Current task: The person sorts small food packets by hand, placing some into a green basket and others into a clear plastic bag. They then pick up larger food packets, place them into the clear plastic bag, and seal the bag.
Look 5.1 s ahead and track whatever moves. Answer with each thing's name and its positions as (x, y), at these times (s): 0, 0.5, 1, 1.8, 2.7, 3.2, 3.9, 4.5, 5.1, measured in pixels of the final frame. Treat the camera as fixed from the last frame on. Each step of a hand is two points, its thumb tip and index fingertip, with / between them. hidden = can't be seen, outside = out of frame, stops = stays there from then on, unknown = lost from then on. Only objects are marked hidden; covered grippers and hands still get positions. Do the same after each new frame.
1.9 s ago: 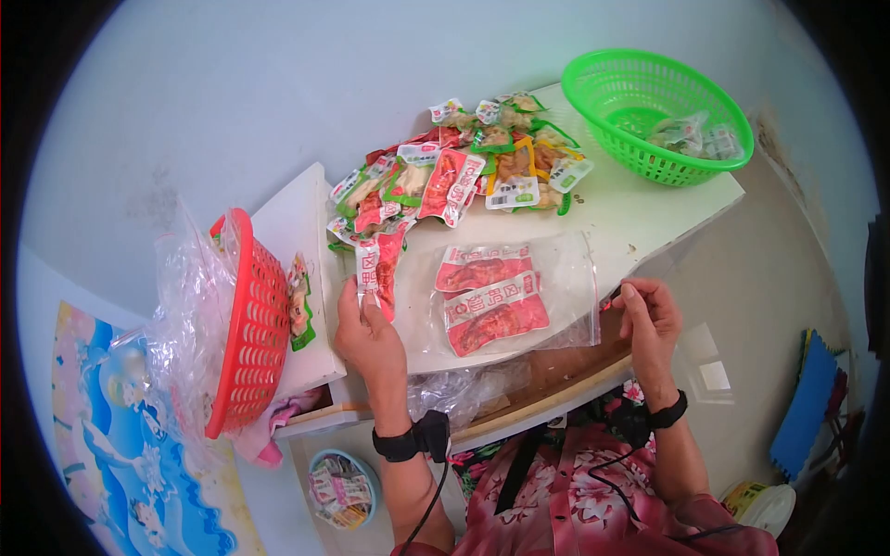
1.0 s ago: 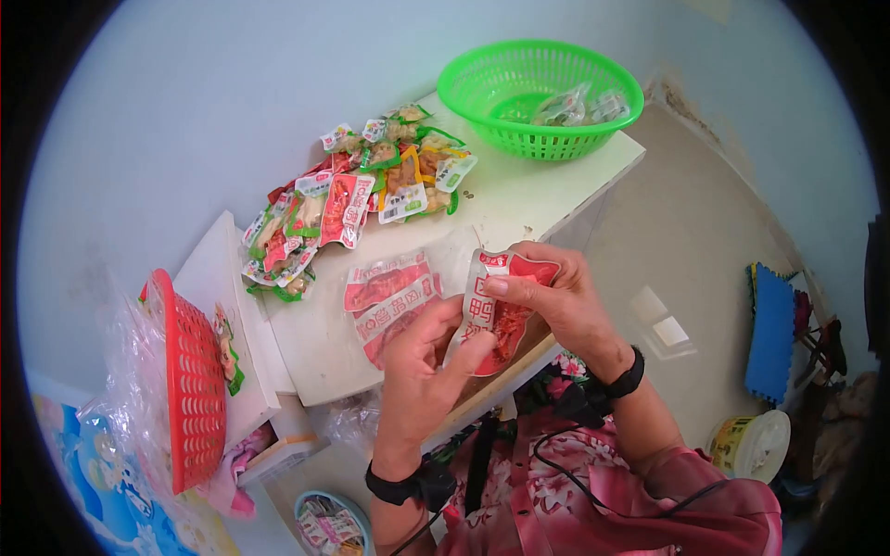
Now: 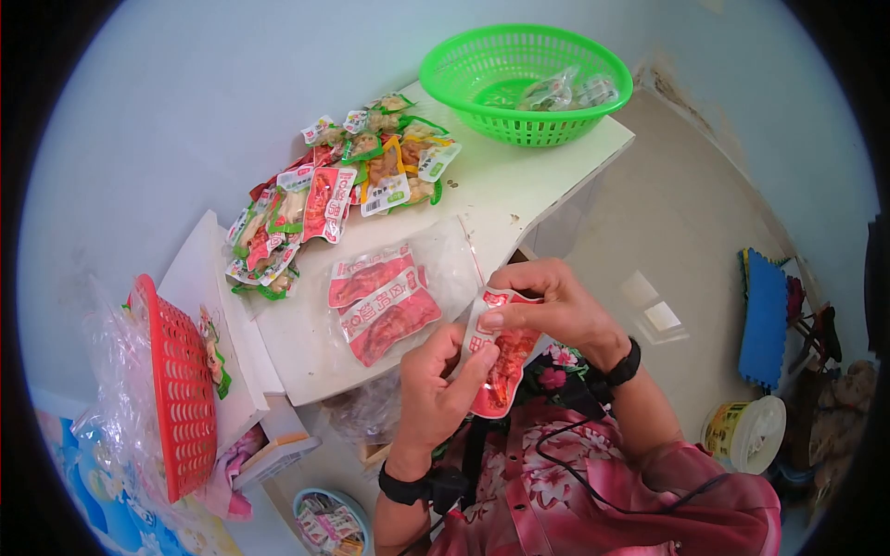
red and white snack packet: (502, 352) (508, 370) (476, 345) (472, 307) (471, 323) (476, 337) (437, 310) (427, 336) (417, 361)
left hand: (487, 350)/(483, 347) (494, 379)/(495, 365) (475, 370)/(457, 357) (451, 353)/(449, 325) (414, 332)/(430, 324) (410, 333)/(425, 345) (435, 339)/(412, 305) (431, 330)/(421, 310) (405, 339)/(396, 317)
right hand: (487, 320)/(491, 319) (493, 325)/(496, 332) (500, 289)/(493, 290) (520, 272)/(507, 268) (518, 280)/(507, 286) (497, 312)/(493, 310) (475, 322)/(478, 300) (464, 356)/(466, 338) (458, 367)/(453, 351)

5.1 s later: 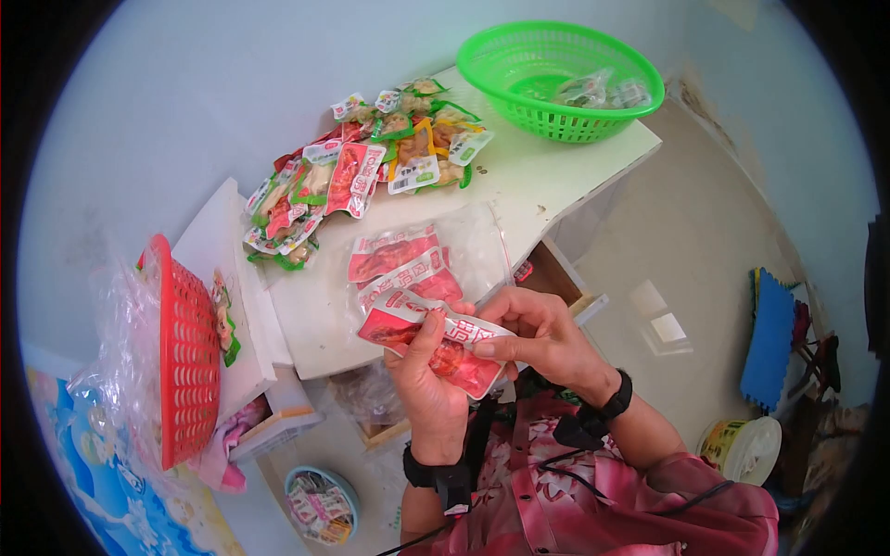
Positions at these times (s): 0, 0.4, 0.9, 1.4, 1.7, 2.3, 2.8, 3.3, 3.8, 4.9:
red and white snack packet: (437, 341) (435, 330) (545, 235) (551, 245) (497, 250) (399, 252) (406, 241) stops
red and white snack packet: (355, 178) (355, 178) (355, 178) (355, 178) (355, 178) (355, 178) (355, 178) (356, 175) (385, 160) (483, 263)
left hand: (430, 315)/(422, 293) (415, 305)/(408, 285) (454, 292)/(422, 269) (491, 282)/(484, 274) (484, 280)/(483, 273) (501, 296)/(499, 285) (415, 278)/(411, 262) (353, 205)/(349, 200) (343, 206)/(336, 198) (469, 271)/(456, 241)
right hand: (481, 348)/(477, 332) (475, 355)/(464, 333) (593, 251)/(581, 245) (590, 248)/(592, 252) (536, 243)/(538, 248) (441, 256)/(447, 238) (478, 232)/(471, 222) (548, 242)/(539, 238) (591, 229)/(579, 222) (521, 269)/(516, 270)

